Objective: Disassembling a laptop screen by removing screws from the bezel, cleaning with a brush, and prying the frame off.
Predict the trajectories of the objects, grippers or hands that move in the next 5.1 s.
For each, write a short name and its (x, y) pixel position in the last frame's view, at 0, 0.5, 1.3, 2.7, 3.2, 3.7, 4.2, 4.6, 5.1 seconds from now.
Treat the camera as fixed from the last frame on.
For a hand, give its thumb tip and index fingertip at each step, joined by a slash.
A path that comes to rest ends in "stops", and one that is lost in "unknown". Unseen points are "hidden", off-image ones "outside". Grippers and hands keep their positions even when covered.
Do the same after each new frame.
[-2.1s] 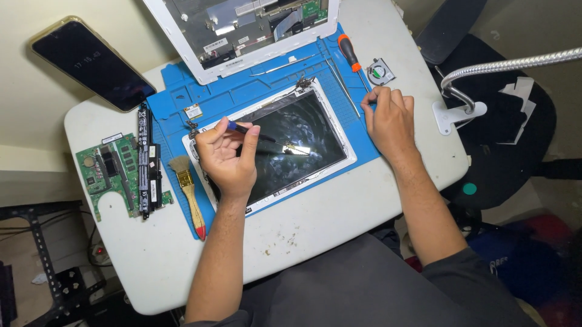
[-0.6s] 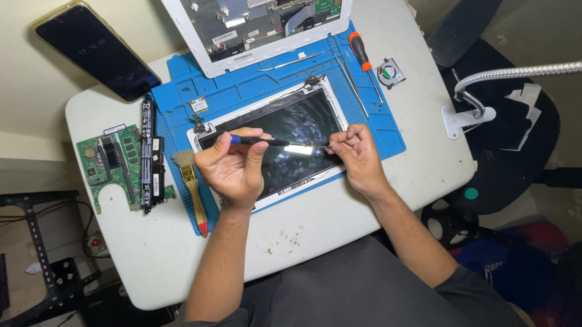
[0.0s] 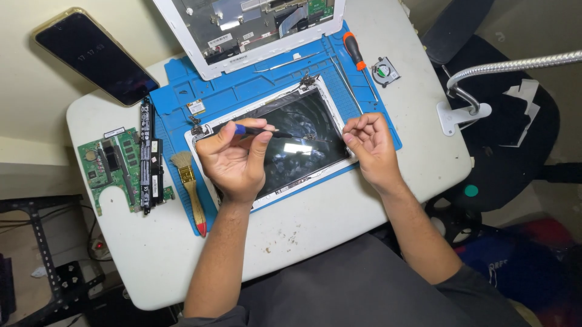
blue-handled precision screwdriver: (256, 131) (334, 103) (343, 110) hidden hidden hidden hidden hidden hidden
metal hinge bracket: (311, 137) (339, 126) (345, 135) hidden hidden hidden hidden hidden hidden
left hand: (268, 133)/(232, 121) (351, 95)/(336, 75) (363, 101)/(351, 81) (370, 133)/(395, 129) (379, 132)/(391, 140) (371, 128)/(378, 140) (375, 130)/(380, 145) (375, 130)/(382, 141) (376, 129)/(377, 141)
right hand: (348, 134)/(361, 127) (343, 136)/(360, 127) (347, 143)/(371, 135) (371, 138)/(387, 121) (371, 137)/(389, 122) (367, 135)/(383, 113) (370, 136)/(387, 118) (360, 143)/(382, 109) (374, 136)/(385, 117)

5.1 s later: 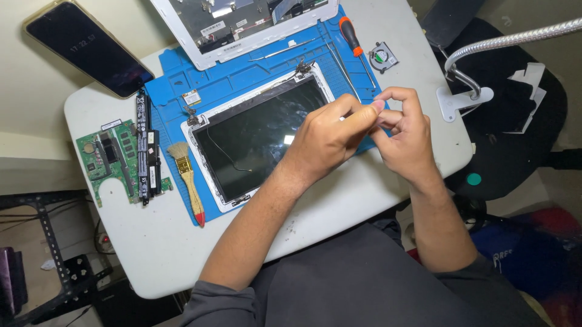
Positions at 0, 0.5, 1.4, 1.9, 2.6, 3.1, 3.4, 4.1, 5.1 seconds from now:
blue-handled precision screwdriver: hidden hidden (270, 197) (276, 212) (270, 219) stops
metal hinge bracket: hidden hidden (315, 179) (306, 199) (308, 206) stops
thin black antenna wire: (221, 150) (221, 150) (221, 150) (221, 150) (221, 150) (204, 86) (215, 65) (218, 90) (218, 127)
left hand: (370, 114)/(371, 126) (375, 118)/(373, 125) (270, 203)/(252, 199) (267, 219)/(264, 216) (212, 163)/(223, 150) (206, 88)/(206, 89) (218, 91)/(207, 87) (217, 95)/(219, 85) outside
right hand: (370, 123)/(381, 103) (373, 120)/(399, 120) (324, 178)/(321, 176) (321, 196)/(318, 194) (297, 188)/(285, 153) (298, 188)/(281, 152) (299, 189)/(282, 151) (312, 147)/(304, 152) (319, 147)/(320, 154)

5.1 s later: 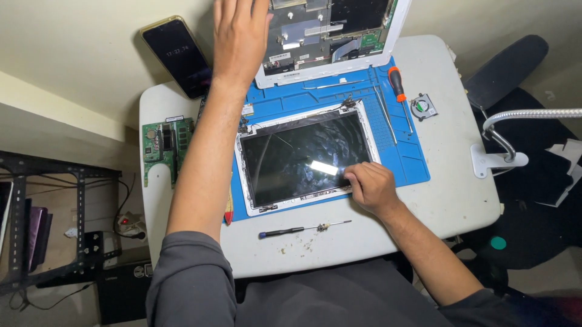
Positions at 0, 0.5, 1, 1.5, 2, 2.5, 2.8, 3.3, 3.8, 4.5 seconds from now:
wooden brush with red tip: (229, 207) (229, 207) (229, 207) (229, 207) (229, 207) (229, 207) (191, 178) (162, 182) (187, 161) (182, 157)
white screen bezel frame: (326, 31) (326, 31) (341, 91) (323, 209) (318, 166) stops
left hand: (267, 13)/outside (250, 2)/outside unknown
right hand: (348, 172)/(347, 179) (350, 167)/(348, 174) (465, 168)/(432, 145) (390, 199)/(389, 183) (379, 158)/(385, 143) (374, 156)/(383, 142) (303, 196)/(298, 171) (255, 207)/(256, 144) stops

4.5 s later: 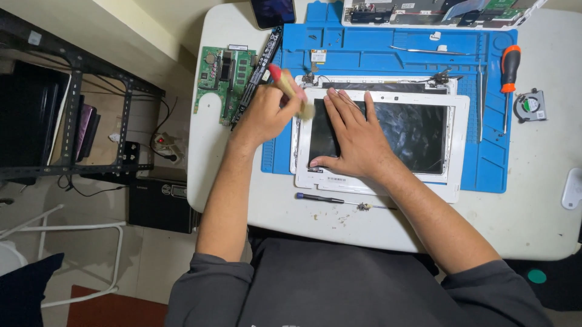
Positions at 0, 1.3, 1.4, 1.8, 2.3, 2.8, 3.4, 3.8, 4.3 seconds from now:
wooden brush with red tip: (291, 90) (288, 166) (282, 150) (300, 101) (333, 81) (372, 71) (413, 71) (484, 77) (531, 108)
left hand: (301, 93)/(300, 93) (300, 162)/(297, 164) (301, 152)/(296, 153) (309, 94)/(301, 94) (334, 89)/(316, 91) (363, 90)/(349, 94) (397, 90)/(379, 87) (450, 97)/(431, 93) (487, 116)/(479, 108)
right hand: (307, 166)/(326, 99) (315, 141)/(324, 98) (315, 141)/(325, 98) (317, 146)/(321, 102) (351, 152)/(385, 104) (352, 153)/(386, 105) (372, 160)/(418, 106) (396, 172)/(446, 139) (446, 167)/(475, 152)

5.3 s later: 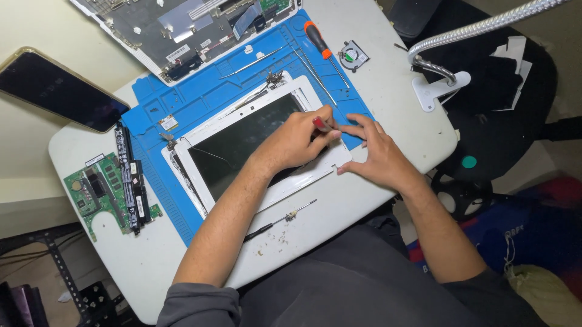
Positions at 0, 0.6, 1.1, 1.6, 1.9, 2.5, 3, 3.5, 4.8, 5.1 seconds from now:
wooden brush with red tip: (322, 126) (328, 139) (312, 142) (267, 169) (245, 195) (196, 221) (187, 225) (173, 229) (164, 153) (208, 119)
left hand: (339, 132)/(329, 129) (346, 152)/(335, 150) (327, 157)/(317, 159) (281, 180)/(277, 183) (256, 195)/(256, 198) (206, 222)/(208, 227) (198, 223)/(201, 222) (188, 223)/(193, 221) (172, 146)/(171, 149) (219, 115)/(217, 117)
right hand: (338, 173)/(346, 119) (335, 168)/(348, 124) (335, 167)/(331, 140) (335, 167)/(330, 140) (336, 167)/(329, 138) (334, 170)/(328, 140) (325, 177)/(320, 136) (278, 181)/(269, 137) (279, 182)/(274, 141) (278, 182)/(273, 140)

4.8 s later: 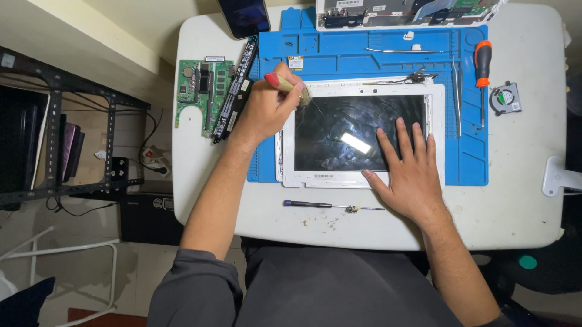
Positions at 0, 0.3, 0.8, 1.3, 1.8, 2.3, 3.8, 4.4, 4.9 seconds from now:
wooden brush with red tip: (287, 87) (345, 79) (428, 74) (453, 88) (451, 91) (434, 161) (275, 147) (248, 144) (238, 140)
white screen bezel frame: (363, 135) (363, 135) (363, 135) (363, 135) (363, 135) (355, 138) (363, 135) (372, 132) (434, 67)
left hand: (299, 85)/(295, 87) (358, 81)/(354, 81) (444, 84)/(435, 82) (455, 110)/(450, 107) (466, 111)/(456, 108) (448, 176)/(437, 171) (286, 146)/(283, 154) (261, 141)/(259, 148) (253, 136)/(256, 133)
right hand: (362, 172)/(379, 133) (362, 172)/(378, 132) (362, 171)/(378, 133) (362, 171)/(377, 134) (365, 169)/(378, 136) (438, 148)/(445, 119) (427, 141)/(441, 112) (459, 127)/(450, 124) (579, 119)/(569, 97)

